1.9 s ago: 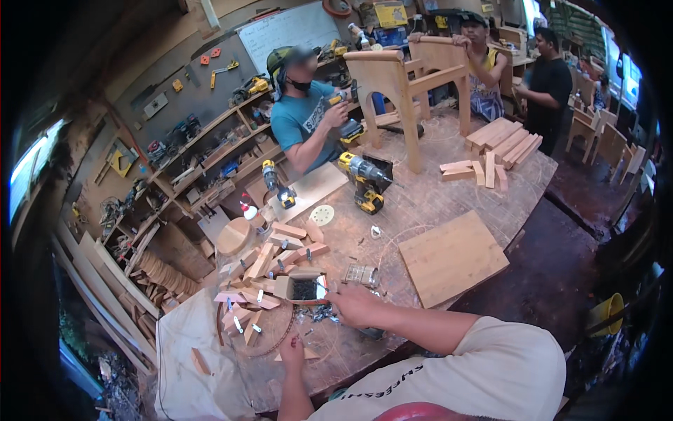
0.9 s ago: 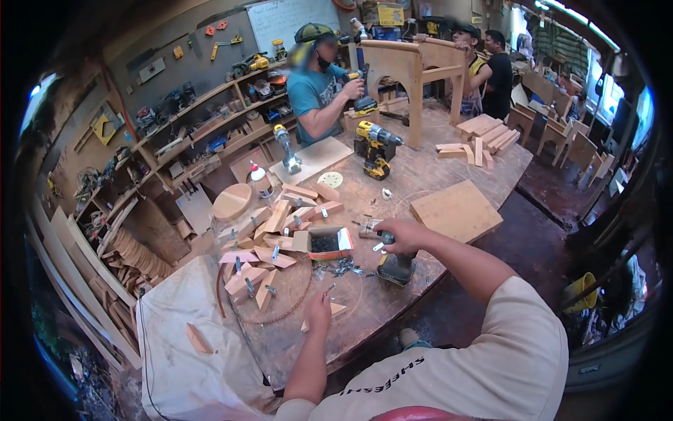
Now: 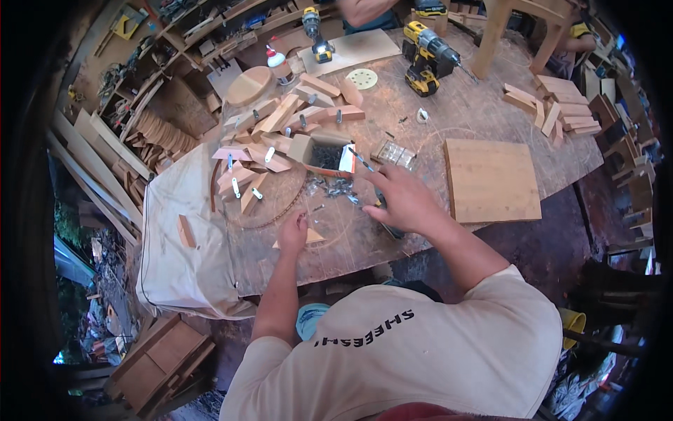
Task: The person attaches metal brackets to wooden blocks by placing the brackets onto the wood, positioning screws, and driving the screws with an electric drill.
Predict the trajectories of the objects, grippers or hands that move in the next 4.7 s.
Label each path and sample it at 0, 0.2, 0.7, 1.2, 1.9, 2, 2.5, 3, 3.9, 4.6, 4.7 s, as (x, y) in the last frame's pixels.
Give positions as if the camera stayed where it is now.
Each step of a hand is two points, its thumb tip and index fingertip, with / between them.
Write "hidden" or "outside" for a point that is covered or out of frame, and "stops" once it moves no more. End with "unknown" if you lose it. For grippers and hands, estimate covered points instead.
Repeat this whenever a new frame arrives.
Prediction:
flat metal bracket: hidden hidden hidden (418, 187) (409, 193) (411, 193) (422, 151) (353, 218) (355, 227) (345, 228) (343, 225)
left hand: (303, 217)/(303, 209) (301, 219)/(301, 211) (303, 217)/(302, 210) (300, 219)/(299, 212) (310, 218)/(309, 212) (314, 218)/(313, 212) (306, 216)/(309, 213) (344, 211)/(355, 207) (348, 211)/(357, 216) (334, 213)/(351, 223) (335, 215)/(351, 224)
right hand: (374, 206)/(371, 174) (371, 211)/(367, 178) (372, 209)/(367, 175) (422, 175)/(419, 174) (410, 196)/(414, 183) (412, 195)/(416, 184) (427, 146)/(428, 142) (359, 209)/(351, 203) (355, 213)/(348, 203) stops

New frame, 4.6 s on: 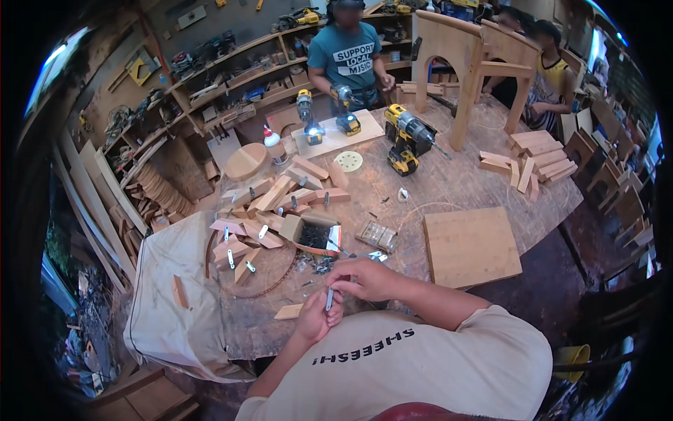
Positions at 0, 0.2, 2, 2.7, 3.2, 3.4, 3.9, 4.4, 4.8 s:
flat metal bracket: (329, 300) (328, 297) (325, 293) (330, 293) (329, 292) (332, 290) stops
left hand: (320, 287)/(335, 296) (321, 288)/(336, 297) outside (323, 284)/(334, 285) (315, 280)/(329, 282) (321, 276)/(333, 275) (322, 273)/(337, 279) stops

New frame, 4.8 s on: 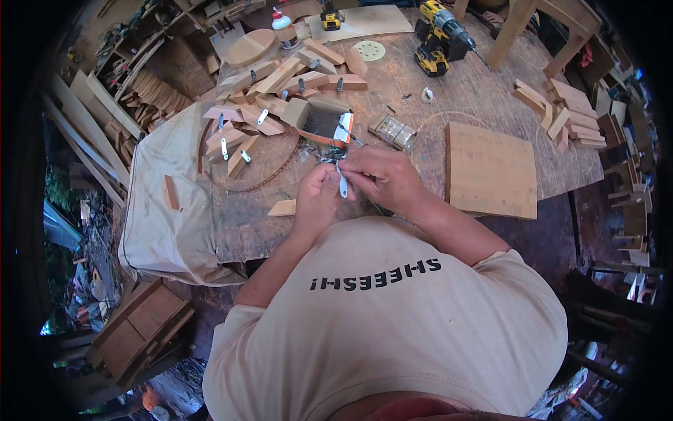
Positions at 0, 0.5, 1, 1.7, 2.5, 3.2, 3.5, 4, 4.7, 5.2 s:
flat metal bracket: (343, 184) (342, 182) (343, 186) (344, 188) (335, 180) (309, 159) (297, 154) (288, 186) (297, 210) (298, 210)
flat metal bracket: hidden hidden hidden hidden hidden (330, 173) (338, 190) hidden hidden hidden
left hand: (331, 168)/(347, 177) (332, 168)/(346, 177) (335, 172)/(345, 182) (337, 170)/(351, 180) (320, 163)/(335, 171) (295, 152)/(312, 153) (283, 148)/(302, 149) (286, 186)/(293, 184) (297, 210)/(302, 214) (298, 208)/(306, 217)
right hand: (350, 173)/(346, 163) (350, 169)/(349, 160) (348, 170)/(350, 162) (350, 175)/(357, 169) (350, 179)/(352, 171) (352, 181)/(347, 169) (351, 181)/(345, 166) (383, 124)/(381, 126) (376, 128)/(379, 95) (372, 132)/(366, 113)

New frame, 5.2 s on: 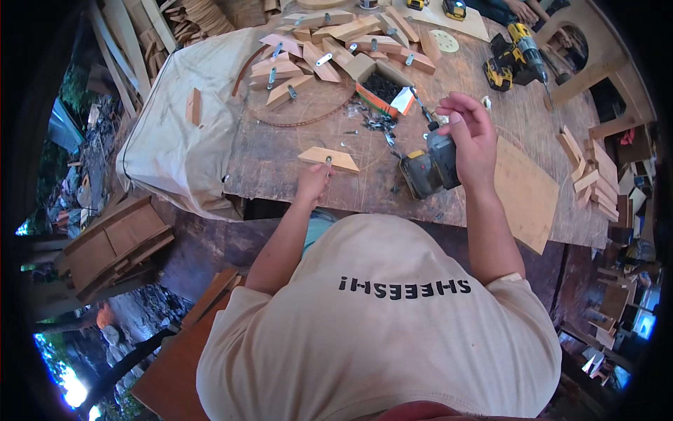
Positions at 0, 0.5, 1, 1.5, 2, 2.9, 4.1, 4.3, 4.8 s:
flat metal bracket: (328, 162) (328, 162) (328, 160) (327, 159) (323, 164) (326, 163) (328, 161) (327, 163) (352, 153)
left hand: (328, 161)/(333, 172) (324, 156)/(325, 170) (326, 154)/(324, 165) (326, 153)/(319, 164) (326, 155)/(313, 166) (317, 171)/(317, 149) (319, 173)/(325, 155) (316, 174)/(324, 153) (317, 157)/(323, 136)
right hand: (452, 111)/(451, 93) (430, 120)/(426, 109) (426, 124)/(423, 113) (419, 125)/(416, 113) (417, 127)/(414, 117) (425, 122)/(421, 113) (442, 120)/(436, 108) (504, 154)/(487, 127) (425, 177)/(434, 154)

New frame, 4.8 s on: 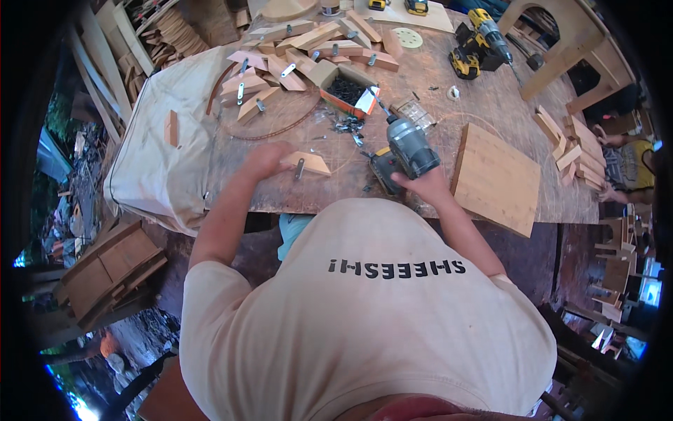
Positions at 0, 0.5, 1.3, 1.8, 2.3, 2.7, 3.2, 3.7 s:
grey cordless impact driver: (407, 151) (410, 157) (405, 175) (405, 174) (406, 173) (409, 174) (383, 130) (360, 119)
trapezoid wooden block: (306, 163) (323, 150) stops
small black screw: hidden hidden (344, 124) (351, 122) (347, 122) (348, 124) (324, 140) (324, 146)
left hand: (290, 166)/(294, 145) (303, 152)/(298, 131) (335, 124)/(338, 116) (337, 122)/(346, 112) (335, 120)/(340, 115) (337, 119)/(343, 113) (315, 147)/(322, 136) (315, 153)/(325, 140)
right hand: (393, 174)/(402, 150) (390, 164)/(395, 151) (390, 188)/(390, 174) (390, 186)/(390, 175) (391, 186)/(390, 173) (392, 186)/(390, 168) (378, 147)/(372, 137) (364, 136)/(362, 131)

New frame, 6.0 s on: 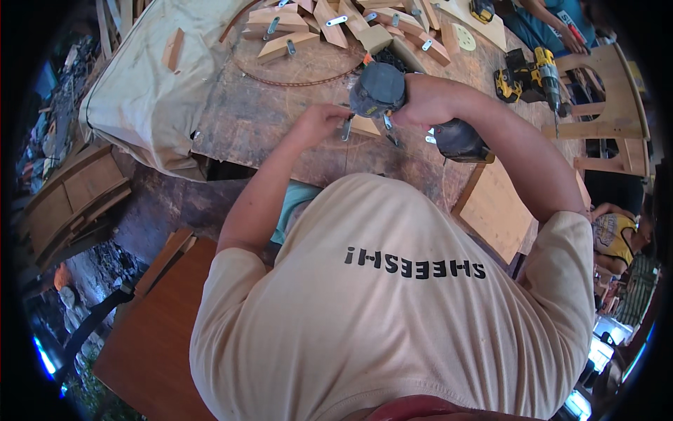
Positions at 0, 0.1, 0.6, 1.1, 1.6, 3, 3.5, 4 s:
grey cordless impact driver: (389, 97) (390, 97) (388, 102) (387, 103) (384, 101) (378, 93) (368, 94) (363, 96)
left hand: (337, 118)/(347, 112) (337, 117)/(347, 112) (337, 116)/(345, 110) (324, 105)/(332, 111) (322, 94)/(334, 91) (365, 76)/(383, 63) (358, 81)/(372, 67) (350, 82)/(364, 66)
right hand: (398, 119)/(411, 116) (399, 119)/(404, 112) (396, 120)/(408, 116) (397, 120)/(405, 115) (394, 118)/(397, 111) (398, 112)/(411, 115) (393, 120)/(406, 120) (388, 117)/(396, 118)

